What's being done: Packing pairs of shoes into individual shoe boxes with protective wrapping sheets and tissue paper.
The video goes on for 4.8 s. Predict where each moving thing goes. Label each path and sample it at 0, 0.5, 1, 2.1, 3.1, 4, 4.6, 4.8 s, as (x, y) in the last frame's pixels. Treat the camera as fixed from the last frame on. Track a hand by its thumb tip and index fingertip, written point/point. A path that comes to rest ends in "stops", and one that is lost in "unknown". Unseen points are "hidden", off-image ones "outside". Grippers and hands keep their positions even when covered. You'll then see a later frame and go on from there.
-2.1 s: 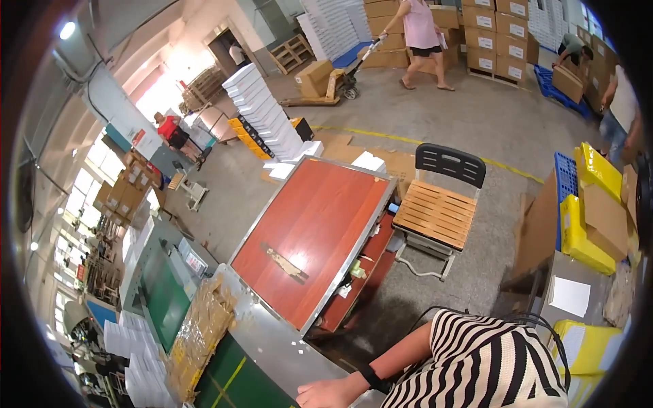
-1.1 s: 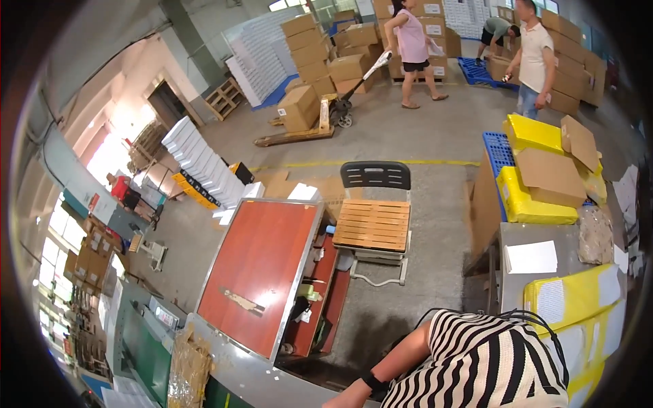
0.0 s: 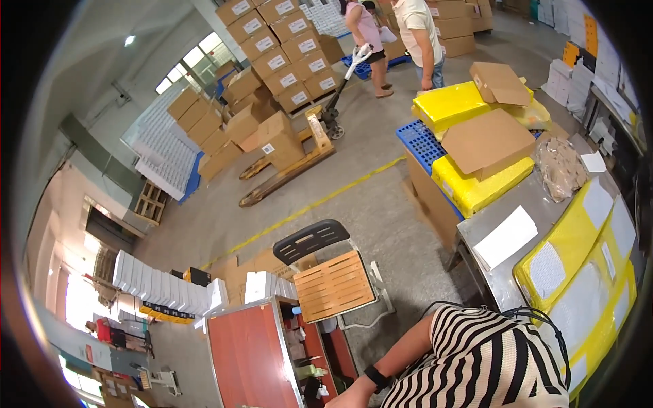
left hand: outside outside outside (325, 401)/(328, 390) (328, 384)/(328, 372) (341, 362)/(336, 348) outside outside
right hand: outside outside outside outside (317, 394)/(318, 390) (318, 402)/(317, 399) outside outside

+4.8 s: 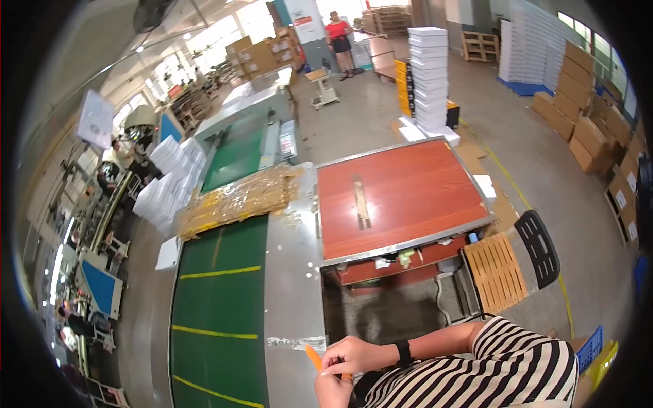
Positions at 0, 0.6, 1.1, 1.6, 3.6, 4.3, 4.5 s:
white shoe box: hidden hidden outside outside (256, 391) outside outside
white shoe box lid: hidden hidden outside outside (297, 405) (257, 360) (271, 351)
navy and red sneaker: hidden hidden outside outside (209, 343) (281, 263) (281, 263)
navy and red sneaker: hidden hidden outside outside (227, 354) (282, 281) (282, 281)
left hand: (350, 368)/(339, 358) (278, 403)/(272, 399) (286, 373)/(282, 377) (278, 395)/(270, 397) (308, 365)/(306, 367) (285, 397)/(281, 395) (323, 401)/(320, 401)
right hand: (326, 374)/(326, 369) (258, 407)/(261, 404) (271, 381)/(276, 381) (268, 393)/(268, 392) (249, 322)/(237, 316) (316, 349)/(299, 358) (315, 334)/(314, 338)

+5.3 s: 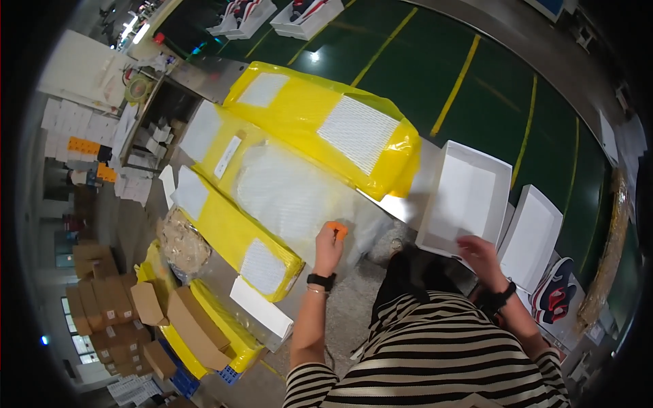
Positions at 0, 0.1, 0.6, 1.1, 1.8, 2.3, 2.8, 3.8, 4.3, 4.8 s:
navy and red sneaker: (564, 302) (564, 302) (564, 302) (564, 302) (564, 302) (564, 302) (564, 302) (514, 224) (430, 208) hidden
white wrapping paper sheet: (301, 199) (299, 200) (299, 198) (329, 194) (434, 209) (461, 199) (467, 207) (417, 200) (407, 190) (472, 207)
left hand: (345, 235)/(342, 230) (350, 230)/(345, 223) (338, 239)/(343, 224) (376, 217)/(372, 193) (279, 192)/(270, 188) (296, 164)/(296, 171) (309, 166)/(303, 171) (319, 179)/(323, 190) (374, 184)/(387, 177) (458, 221)/(460, 198)
right hand: (461, 252)/(459, 242) (424, 251)/(421, 238) (390, 236)/(404, 201) (423, 217)/(419, 214) (551, 238)/(552, 250) (558, 237)/(556, 245) (514, 248)/(527, 234) (513, 243)/(518, 233) (433, 222)/(439, 208) (501, 193)/(509, 182)

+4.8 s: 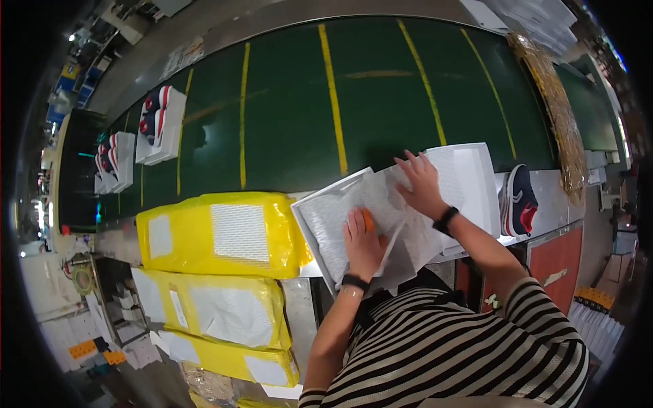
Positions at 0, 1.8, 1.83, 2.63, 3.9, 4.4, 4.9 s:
white shoe box: (342, 224) (342, 224) (342, 224) (342, 224) (330, 229) (428, 217) (577, 110)
white shoe box lid: (466, 192) (466, 192) (466, 192) (466, 192) (329, 222) (414, 198) (572, 104)
navy and red sneaker: (519, 202) (359, 224) (361, 223) hidden hidden hidden hidden
white wrapping paper sheet: (377, 224) (402, 211) (403, 213) (352, 233) hidden hidden hidden
left hand: (378, 237)/(364, 218) (360, 209)/(349, 216) (361, 209)/(352, 215) (351, 257)/(337, 216) (308, 257)/(306, 256) (355, 232)/(372, 239) (399, 227)/(398, 218)
right hand: (399, 184)/(399, 167) (420, 257)/(408, 263) (421, 254)/(408, 259) (403, 258)/(403, 244) (362, 213)/(360, 205) (460, 247)/(458, 225) (591, 123)/(578, 114)

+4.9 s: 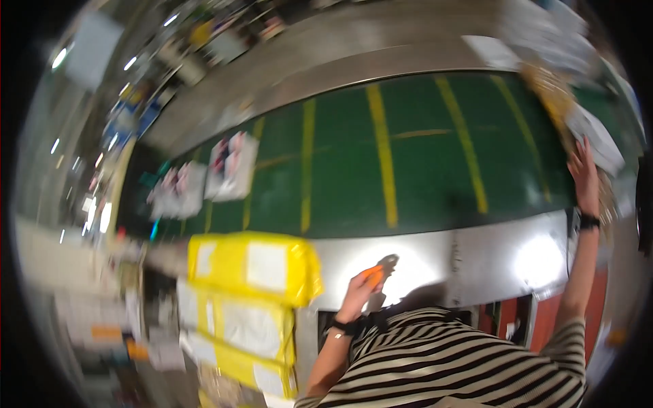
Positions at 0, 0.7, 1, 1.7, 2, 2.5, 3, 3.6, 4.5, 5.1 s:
white shoe box: (233, 171) (233, 171) (233, 164) (372, 218) (406, 233) (434, 235) (429, 252) (382, 263) (386, 231) (386, 231)
white shoe box lid: hidden (236, 185) (237, 187) (356, 254) (380, 269) (399, 278) (464, 255) (483, 249) (476, 237) (476, 237)
navy and red sneaker: (224, 147) (224, 147) (230, 135) (369, 183) (447, 213) (555, 259) (551, 252) stops
navy and red sneaker: (219, 166) (219, 166) (231, 156) (359, 212) (428, 236) (533, 256) stops
white wrapping paper sheet: hidden hidden hidden hidden hidden hidden hidden (249, 325) (264, 325) (338, 301)
left hand: (385, 272)/(390, 264) (272, 195)/(260, 188) (267, 183)/(263, 176) (398, 264)/(407, 255) (415, 284)/(420, 277) (445, 289)/(445, 283) (440, 302)/(445, 293) (393, 312)/(391, 298) (286, 350)/(293, 344) (258, 305)/(261, 311)
right hand: (609, 159)/(598, 150) (417, 227)/(420, 217) (406, 227)/(409, 220) (408, 210)/(400, 201) (455, 250)/(462, 230) (511, 292)/(532, 274) (462, 298)/(470, 258) (509, 269)/(516, 243) (350, 323)/(352, 309) (475, 267)/(477, 261)

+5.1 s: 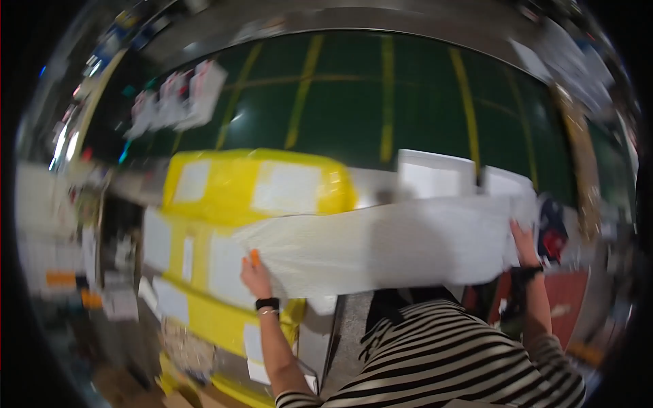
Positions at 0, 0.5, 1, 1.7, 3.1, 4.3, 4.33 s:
navy and red sneaker: (554, 226) (554, 226) (578, 231) (416, 217) hidden hidden hidden
navy and red sneaker: (544, 233) (544, 233) (544, 233) (544, 233) (496, 214) hidden hidden
white wrapping paper sheet: (383, 245) (415, 216) (406, 217) (383, 198) (514, 189) (428, 202) (427, 204)
left hand: (256, 250)/(257, 260) (287, 191)/(275, 193) (295, 190)/(284, 199) (290, 201)/(306, 195) (497, 242)/(510, 233) (404, 172)/(412, 157) (407, 174)/(414, 158)
right hand: (513, 222)/(510, 220) (548, 218)/(547, 222) (574, 239)/(586, 231) (424, 223)/(427, 208) (529, 254)/(537, 250) (427, 210)/(424, 190) (427, 211)/(422, 191)

